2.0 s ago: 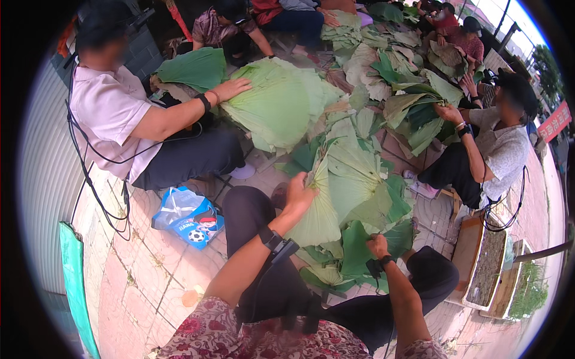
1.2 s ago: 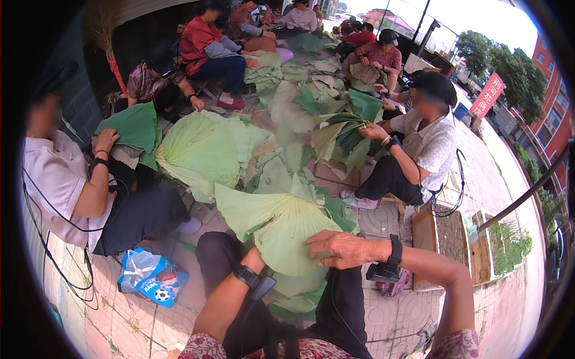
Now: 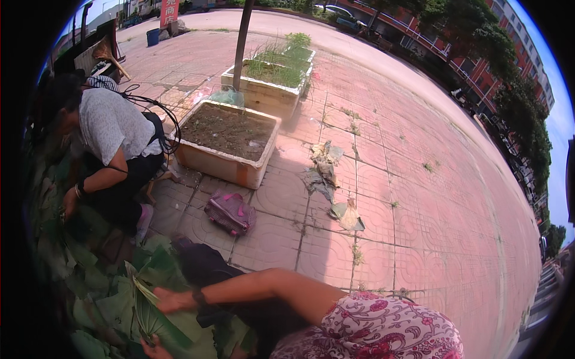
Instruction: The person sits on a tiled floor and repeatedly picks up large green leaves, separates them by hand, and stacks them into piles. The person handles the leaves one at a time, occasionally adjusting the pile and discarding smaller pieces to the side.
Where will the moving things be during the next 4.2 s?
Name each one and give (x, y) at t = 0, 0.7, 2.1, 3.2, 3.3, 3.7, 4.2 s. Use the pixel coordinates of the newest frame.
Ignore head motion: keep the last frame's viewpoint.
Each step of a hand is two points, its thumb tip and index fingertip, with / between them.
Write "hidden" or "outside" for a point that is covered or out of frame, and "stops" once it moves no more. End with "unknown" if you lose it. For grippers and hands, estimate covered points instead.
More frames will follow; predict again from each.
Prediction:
bunch of folded lotus leaves: (155, 314) (188, 347) outside outside (160, 352) (172, 338) (178, 344)
yellowish green lotus leaf: hidden hidden (183, 296) (132, 318) (139, 327) (168, 324) hidden
left hand: (150, 333)/(139, 329) (160, 342)/(154, 337) outside outside (152, 351)/(146, 351) (160, 333)/(154, 333) (165, 343)/(156, 345)
right hand: (161, 309)/(157, 301) (191, 336)/(164, 325) (167, 294)/(164, 284) (127, 309)/(130, 302) (146, 328)/(145, 319) (177, 337)/(173, 333) (178, 333)/(171, 327)

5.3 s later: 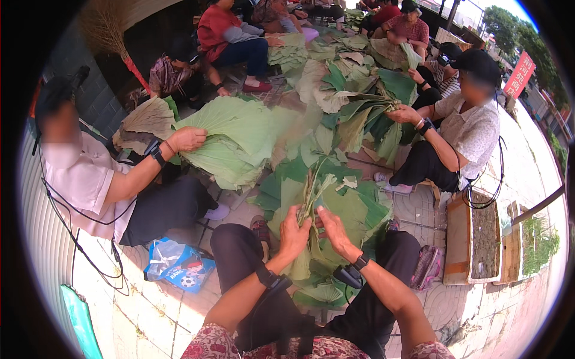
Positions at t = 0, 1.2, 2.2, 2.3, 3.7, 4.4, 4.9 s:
bunch of folded lotus leaves: (306, 220) (256, 191) (258, 199) (258, 198) (265, 192) (317, 222) (312, 230)
dark green lotus leaf: hidden (327, 223) (320, 230) (319, 229) (310, 246) (306, 250) (309, 258)
left hand: (313, 222)/(303, 206) (249, 210)/(236, 192) (250, 219)/(240, 202) (250, 218)/(239, 201) (259, 213)/(248, 197) (311, 222)/(311, 204) (311, 233)/(297, 202)
right hand: (323, 209)/(316, 216) (310, 226)/(311, 213) (334, 243)/(332, 233) (334, 244)/(332, 234) (318, 231)/(318, 229) (330, 230)/(328, 224) (312, 223)/(311, 215)

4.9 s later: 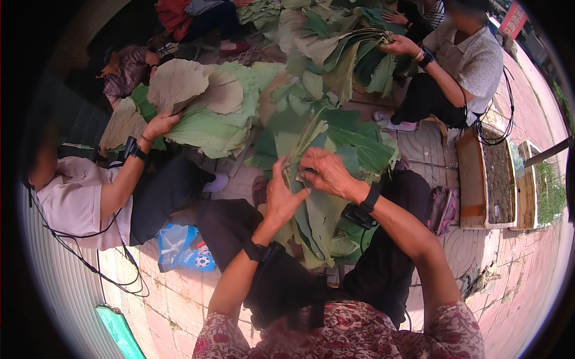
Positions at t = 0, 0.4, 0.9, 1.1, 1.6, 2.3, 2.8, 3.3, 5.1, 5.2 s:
bunch of folded lotus leaves: (307, 184) (267, 184) (242, 175) (244, 169) (246, 171) (291, 193) (259, 193) (238, 179) (216, 186) (216, 187)
dark green lotus leaf: (310, 215) (277, 156) (246, 149) (253, 148) (252, 148) (287, 144) (249, 156) (236, 152) (213, 160) (213, 161)
green lotus leaf with pale underside: hidden hidden (330, 173) (334, 173) (343, 170) (302, 206) (271, 202) (257, 193) (237, 201) (237, 201)
green lotus leaf: hidden hidden hidden hidden hidden hidden (323, 149) (324, 142) (304, 177) (306, 176)
left hand: (307, 188)/(286, 157) (241, 188)/(228, 169) (225, 193)/(208, 175) (229, 195)/(212, 176) (235, 191)/(220, 170) (266, 178)/(254, 163) (235, 190)/(220, 175) (222, 191)/(205, 177) (206, 198)/(189, 189) (207, 199)/(190, 189)
right hand: (306, 176)/(304, 168) (314, 169)/(309, 159) (338, 147)/(342, 137) (332, 143)/(338, 131) (350, 145)/(347, 139) (294, 199)/(280, 178) (280, 216)/(273, 204) (317, 158)/(315, 153) (298, 180)/(290, 176) (299, 180)/(292, 176)

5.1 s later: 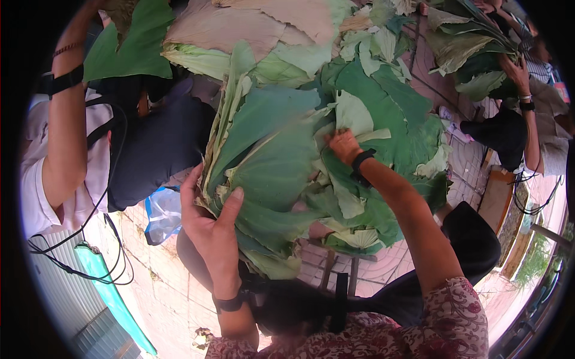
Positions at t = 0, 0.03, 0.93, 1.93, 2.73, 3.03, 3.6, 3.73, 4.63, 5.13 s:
bunch of folded lotus leaves: (256, 171) (256, 172) (343, 188) (388, 192) (380, 169) (348, 173) (353, 170) (353, 172) (338, 166) (343, 168)
green lotus leaf with pale underside: (274, 180) (274, 180) (347, 200) hidden hidden hidden hidden hidden hidden hidden
green lotus leaf: (350, 148) (353, 148) (424, 191) (414, 194) hidden hidden hidden hidden hidden hidden
green lotus leaf: hidden hidden hidden hidden (370, 274) (370, 274) (370, 274) (370, 274) (372, 228) (367, 262)
left hand: (237, 191)/(205, 167) (239, 192)/(206, 167) (333, 164)/(300, 130) (367, 163)/(336, 131) (356, 140)/(320, 107) (326, 146)/(285, 114) (332, 156)/(294, 120) (335, 160)/(297, 123) (326, 166)/(294, 134) (329, 164)/(300, 129)
right hand: (337, 145)/(328, 136) (337, 145)/(330, 136) (434, 183)/(436, 167) (363, 243)/(371, 218) (398, 299)/(399, 288) (362, 231)/(358, 219) (401, 199)/(399, 188) (378, 215)/(377, 206) (338, 227)/(335, 227) (346, 209)/(341, 208)

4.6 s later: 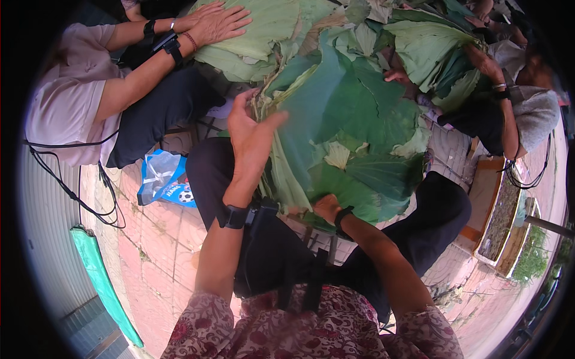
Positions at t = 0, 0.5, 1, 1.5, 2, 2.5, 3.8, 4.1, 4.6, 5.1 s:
bunch of folded lotus leaves: (296, 117) (303, 114) (308, 111) (304, 119) (316, 115) (313, 121) (324, 119) (333, 129) (345, 122) (343, 122)
green lotus leaf: (341, 193) (329, 212) (329, 206) (343, 200) (346, 201) (394, 240) (489, 178) (462, 170) hidden hidden
left hand: (284, 113)/(263, 92) (286, 110)/(266, 88) (276, 107)/(254, 88) (279, 124)/(258, 99) (296, 123)/(275, 96) (283, 112)/(262, 89) (309, 117)/(295, 89) (324, 117)/(319, 92) (340, 106)/(325, 89) (351, 118)/(339, 98)
right hand: (318, 209)/(316, 209) (324, 188)/(320, 187) (327, 217)/(323, 206) (304, 216)/(300, 208) (307, 212)/(313, 208) (368, 166)/(370, 162) (424, 139)/(433, 128) (373, 149)/(379, 124) (341, 147)/(353, 113) (359, 144)/(367, 123)

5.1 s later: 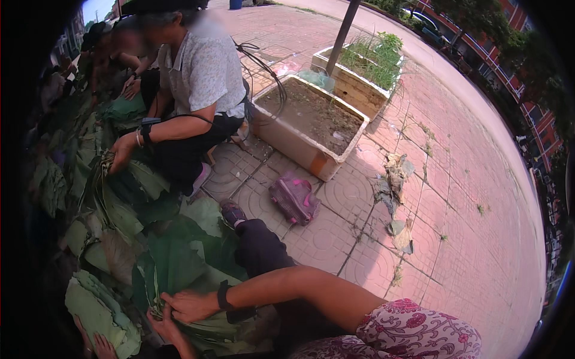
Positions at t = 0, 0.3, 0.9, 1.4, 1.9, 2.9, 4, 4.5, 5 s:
bunch of folded lotus leaves: (175, 296) (167, 324) (146, 348) (159, 351) outside hidden hidden hidden hidden
pale green lotus leaf: hidden hidden hidden hidden (215, 310) (211, 310) (217, 303) (210, 294) (211, 291)
left hand: (165, 303)/(153, 302) (173, 307)/(156, 306) (182, 315)/(150, 312) (148, 347)/(143, 353) outside (157, 354)/(158, 348) (175, 297)/(168, 294) (172, 305)/(164, 302) (175, 306)/(169, 305)
right hand: (178, 314)/(166, 297) (180, 313)/(168, 300) (176, 316)/(168, 309) (171, 296)/(163, 289) (178, 291)/(169, 284) (194, 302)/(189, 300) (211, 296)/(208, 296) (215, 289)/(213, 286) (217, 285)/(216, 280)

